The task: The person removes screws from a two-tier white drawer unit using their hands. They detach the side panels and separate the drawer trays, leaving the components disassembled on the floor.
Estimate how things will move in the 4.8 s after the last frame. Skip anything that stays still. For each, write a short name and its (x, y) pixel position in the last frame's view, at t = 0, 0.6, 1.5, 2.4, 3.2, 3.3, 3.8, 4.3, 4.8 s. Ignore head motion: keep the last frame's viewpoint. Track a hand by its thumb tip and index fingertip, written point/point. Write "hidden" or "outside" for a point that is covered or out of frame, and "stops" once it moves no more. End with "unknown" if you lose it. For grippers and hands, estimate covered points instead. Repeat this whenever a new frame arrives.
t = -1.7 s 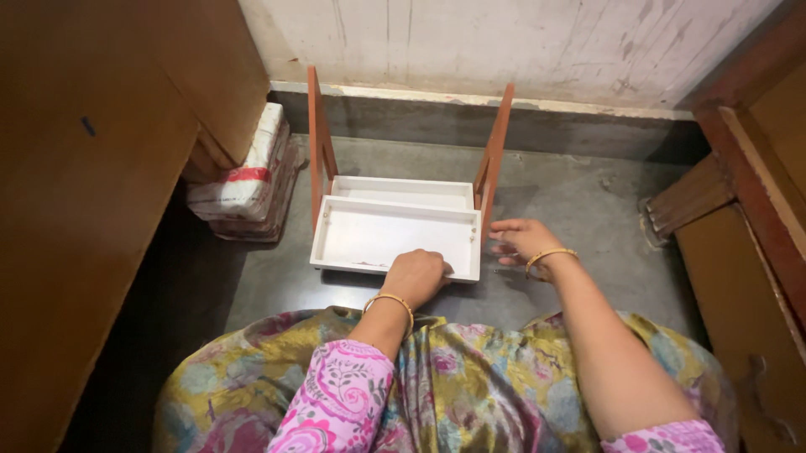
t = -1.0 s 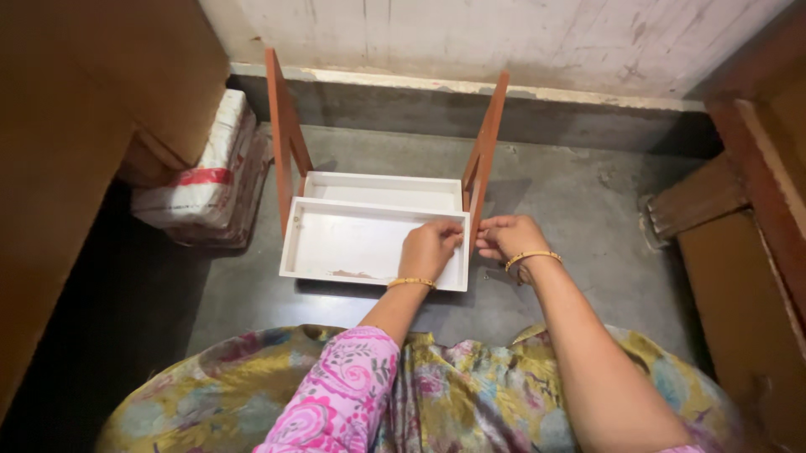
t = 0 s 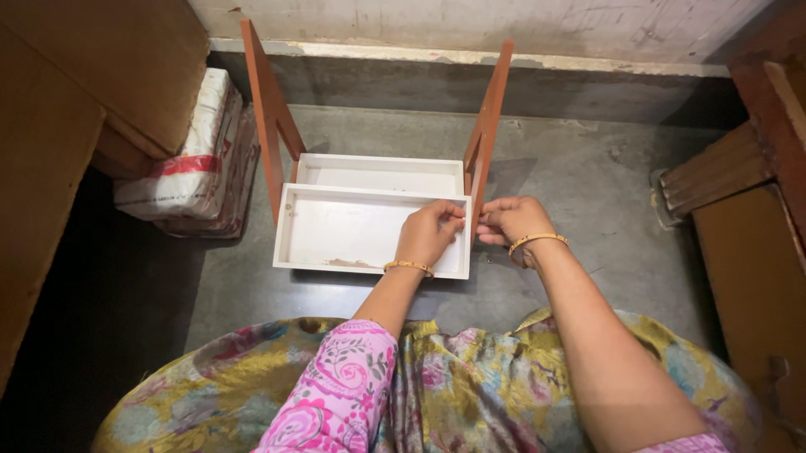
small metal screw: (476, 218) (475, 217) (477, 217) (476, 216) (477, 217) (477, 217) (476, 217) (476, 218) (497, 225)
left hand: (461, 221)/(460, 217) (459, 222)/(458, 218) (463, 220)/(456, 218) (457, 208)/(447, 218) (461, 223)/(460, 218) (459, 219)/(455, 223) (461, 220)/(457, 214) (459, 210)/(452, 220) (509, 225)/(496, 227)
right hand: (484, 215)/(478, 214) (485, 213)/(479, 211) (487, 213)/(482, 211) (486, 213)/(479, 210) (486, 214)/(480, 212) (486, 213)/(479, 212) (486, 214)/(479, 212) (484, 215)/(477, 214) (497, 218)/(497, 229)

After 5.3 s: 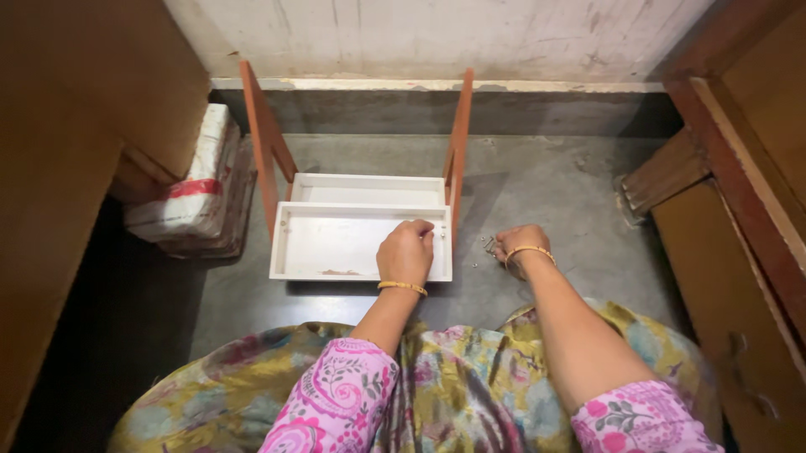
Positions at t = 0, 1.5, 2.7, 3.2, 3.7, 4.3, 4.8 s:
small metal screw: (443, 234) (458, 236) (464, 235) (464, 235) (448, 244) stops
left hand: (430, 232)/(430, 229) (442, 244)/(444, 231) (446, 245)/(434, 227) (435, 246)/(438, 237) (434, 243)/(426, 240) (432, 231)/(427, 250) (432, 243)/(428, 240)
right hand: (506, 236)/(497, 236) (463, 230)/(462, 228) (473, 233)/(472, 236) (468, 234)/(465, 237) (456, 239)/(455, 241) stops

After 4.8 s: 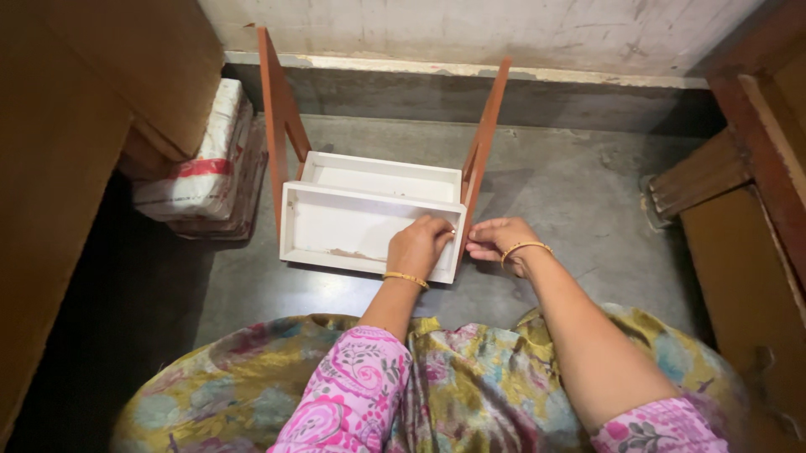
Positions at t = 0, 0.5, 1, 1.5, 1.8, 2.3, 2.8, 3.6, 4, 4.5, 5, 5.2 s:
left hand: (453, 235)/(449, 231) (447, 233)/(440, 245) (448, 221)/(444, 250) (453, 232)/(444, 252) (451, 226)/(442, 253) (447, 222)/(443, 253) (448, 222)/(441, 255) (453, 229)/(443, 253) (455, 236)/(446, 253) (453, 241)/(446, 248) (452, 234)/(447, 229) (451, 235)/(445, 232)

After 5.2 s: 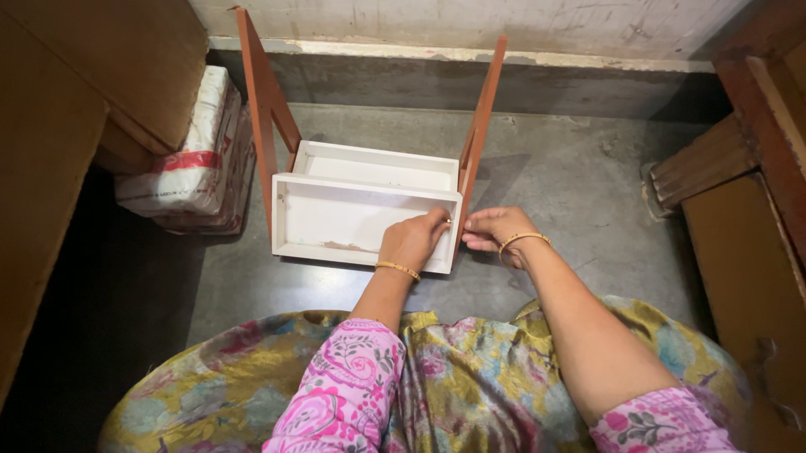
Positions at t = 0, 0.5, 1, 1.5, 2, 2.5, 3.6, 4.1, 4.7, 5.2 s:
small metal screw: (463, 228) (464, 229) (461, 230) (461, 228) (462, 228) (462, 228) (461, 226) (475, 227) (491, 227) hidden
left hand: (448, 225)/(441, 222) (450, 223)/(440, 222) (446, 212)/(440, 229) (441, 227)/(437, 215) (447, 225)/(438, 226) (444, 233)/(446, 219) (448, 227)/(443, 216) (440, 225)/(431, 225) (487, 231)/(481, 233) (270, 196)/(263, 188)
right hand: (469, 223)/(468, 223) (470, 223)/(469, 224) (467, 227)/(465, 226) (464, 221)/(464, 226) (463, 226)/(466, 224) (469, 218)/(468, 219) (465, 225)/(467, 223) (479, 221)/(479, 220) (500, 230)/(496, 228) (444, 234)/(470, 232)

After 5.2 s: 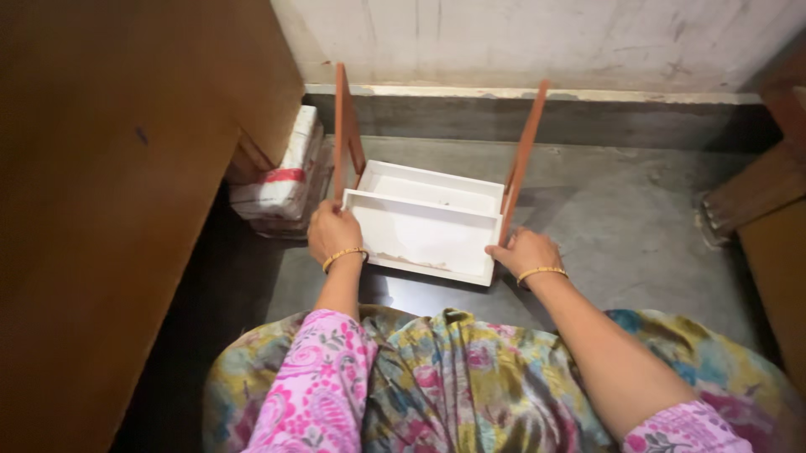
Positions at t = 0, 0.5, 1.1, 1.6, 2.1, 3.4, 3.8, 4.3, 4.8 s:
white rectangular tray with a chipped strip: (419, 237) (455, 238) (464, 237) stops
brown triangular side panel: (521, 165) (534, 135) (572, 189) stops
brown triangular side panel: (345, 141) (358, 169) (361, 170) (363, 172) stops
left hand: (343, 209)/(337, 203) (379, 252)/(365, 249) (369, 245)/(370, 242) (378, 240)/(369, 242) stops
right hand: (488, 251)/(513, 252) (524, 225)/(540, 214) (388, 229)/(388, 238) (392, 234)/(394, 241) (392, 229)/(390, 234) (396, 227)/(399, 223) (404, 225)/(403, 221) (403, 226)/(400, 224) (394, 236)/(394, 231)

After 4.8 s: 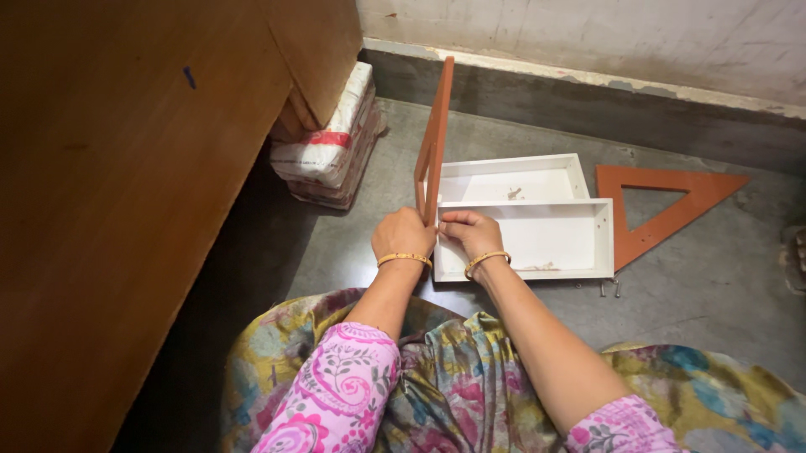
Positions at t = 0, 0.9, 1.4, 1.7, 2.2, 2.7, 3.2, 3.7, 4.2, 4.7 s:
brown triangular side panel: (433, 150) (431, 153) (435, 158) (432, 157) (415, 155) (396, 160) (440, 153) (667, 158) (668, 209) (659, 212)
small metal screw: hidden hidden hidden hidden hidden hidden (405, 189) (517, 194) (552, 237) (573, 233)
left hand: (433, 230)/(418, 228) (418, 230)/(423, 220) (425, 225)/(421, 221) (421, 224)/(418, 219) (408, 216)/(400, 223) (387, 212)/(382, 220) (391, 185)/(400, 193) (504, 194)/(501, 200) (546, 238)/(538, 240) (567, 234)/(560, 233)
right hand: (445, 226)/(445, 220) (608, 275)/(615, 278) (526, 219)/(518, 215) (434, 240)/(437, 216) (422, 250)/(427, 204) (426, 261)/(431, 217) (418, 183)/(433, 172) (691, 173)/(681, 168) (691, 219)/(687, 213) (700, 200)/(714, 197)

